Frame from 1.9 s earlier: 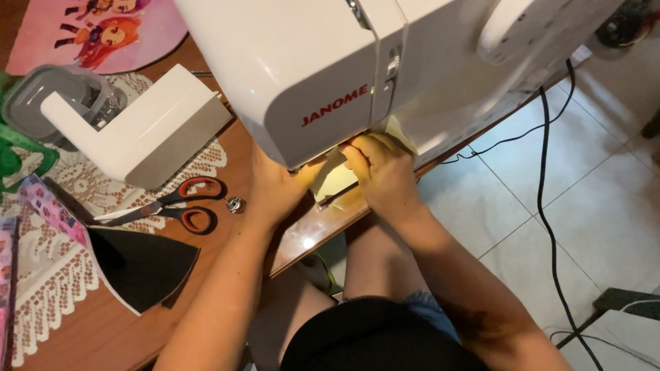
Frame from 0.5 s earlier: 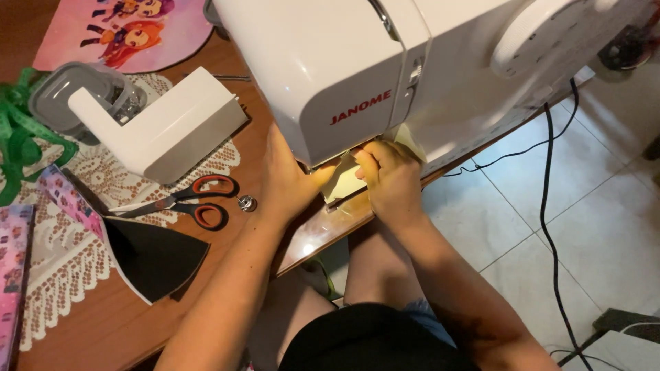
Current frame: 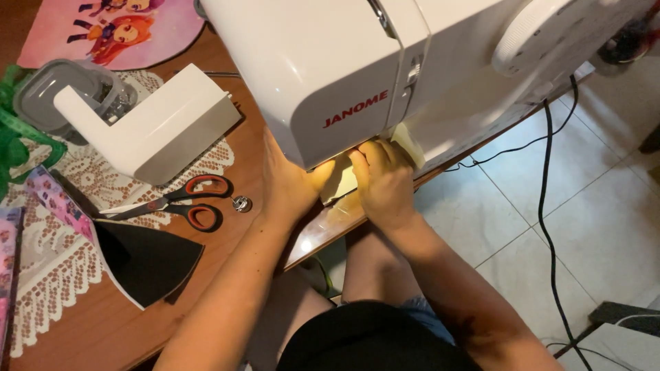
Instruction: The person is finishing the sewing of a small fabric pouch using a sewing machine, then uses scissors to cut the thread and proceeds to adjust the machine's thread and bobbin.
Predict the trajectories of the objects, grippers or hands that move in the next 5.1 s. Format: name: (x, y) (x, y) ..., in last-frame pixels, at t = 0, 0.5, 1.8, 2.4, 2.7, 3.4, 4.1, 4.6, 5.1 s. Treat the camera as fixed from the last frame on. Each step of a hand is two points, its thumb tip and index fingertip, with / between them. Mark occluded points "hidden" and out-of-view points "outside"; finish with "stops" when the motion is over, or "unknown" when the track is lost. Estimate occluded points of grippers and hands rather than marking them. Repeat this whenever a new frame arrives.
left hand: (334, 158)/(283, 113) (329, 167)/(282, 113) (261, 188)/(268, 178) (278, 191)/(281, 182) (278, 193)/(281, 183) (280, 192)/(282, 182) (281, 190)/(286, 183) (249, 188)/(251, 181) (256, 186)/(256, 180)
right hand: (351, 150)/(362, 157) (350, 150)/(361, 159) (377, 238)/(379, 232) (378, 238)/(378, 242) (379, 238)/(377, 240) (378, 237)/(378, 241) (380, 249)/(374, 246) outside unknown

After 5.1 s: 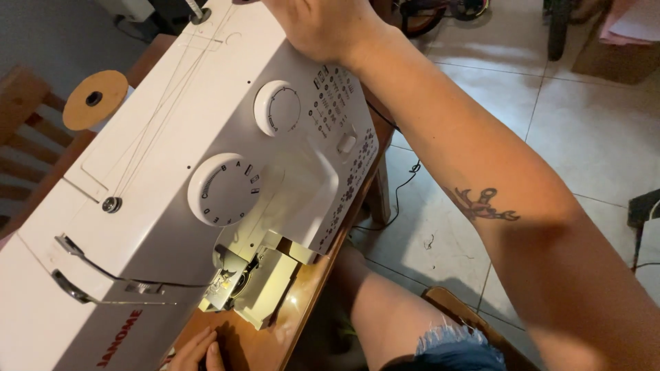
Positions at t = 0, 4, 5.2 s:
left hand: (213, 339)/(214, 331) (228, 335)/(228, 323) (217, 339)/(217, 326)

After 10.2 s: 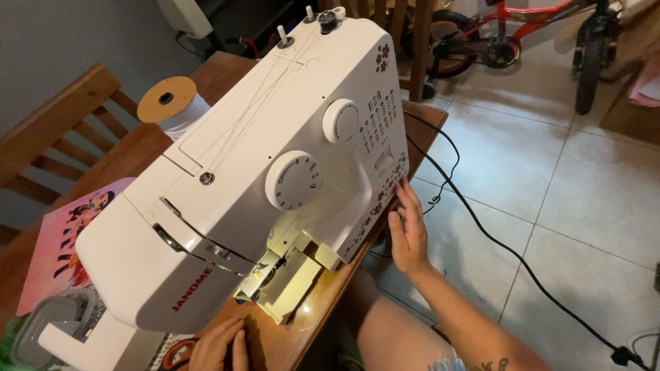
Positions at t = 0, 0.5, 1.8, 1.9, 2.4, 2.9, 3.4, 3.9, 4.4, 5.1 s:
scissors with black and red handles: (176, 356) (176, 356) (176, 356) (182, 361) (185, 358) (416, 130) (370, 66) (362, 62) (431, 52) (415, 98)
thin dark sewing thread: (246, 115) (246, 115) (246, 115) (246, 115) (246, 115) (246, 115) (292, 58) (282, 58) (114, 158) (61, 172)
left hand: (240, 330)/(245, 317) (241, 330)/(244, 316) outside outside outside outside (284, 68)/(279, 81) (279, 65)/(282, 63) (56, 154)/(77, 166) outside
right hand: (394, 214)/(398, 187) (395, 214)/(398, 187) outside outside outside (463, 211)/(420, 213) (397, 64)/(437, 112) (399, 85)/(424, 116) (434, 82)/(463, 98) (413, 107)/(416, 98)

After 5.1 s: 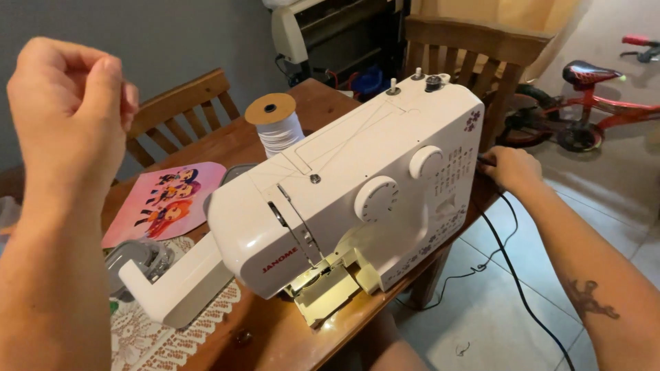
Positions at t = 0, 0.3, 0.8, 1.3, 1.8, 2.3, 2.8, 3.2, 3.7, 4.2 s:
scissors with black and red handles: (485, 159) (480, 163) (482, 172) stops
thin dark sewing thread: (211, 144) (257, 180) (325, 148) (334, 124) (338, 100) (296, 146) (296, 151) (241, 201) (284, 212) (317, 250)
left hand: (105, 62)/(103, 68) (181, 146)/(185, 123) (313, 154)/(308, 164) (321, 118)/(330, 120) (325, 103)/(334, 104) (266, 165)/(268, 177) outside (155, 239)/(160, 240) (318, 320)/(309, 319) (317, 282)/(315, 286)
right hand: (481, 166)/(485, 159) (475, 170)/(469, 162) (459, 83)/(445, 81) (464, 77)/(446, 67) (469, 77)/(456, 45) (328, 118)/(363, 143) (309, 145)/(352, 151) (317, 159)/(344, 151) (307, 165)/(337, 162) (376, 271)/(382, 274)

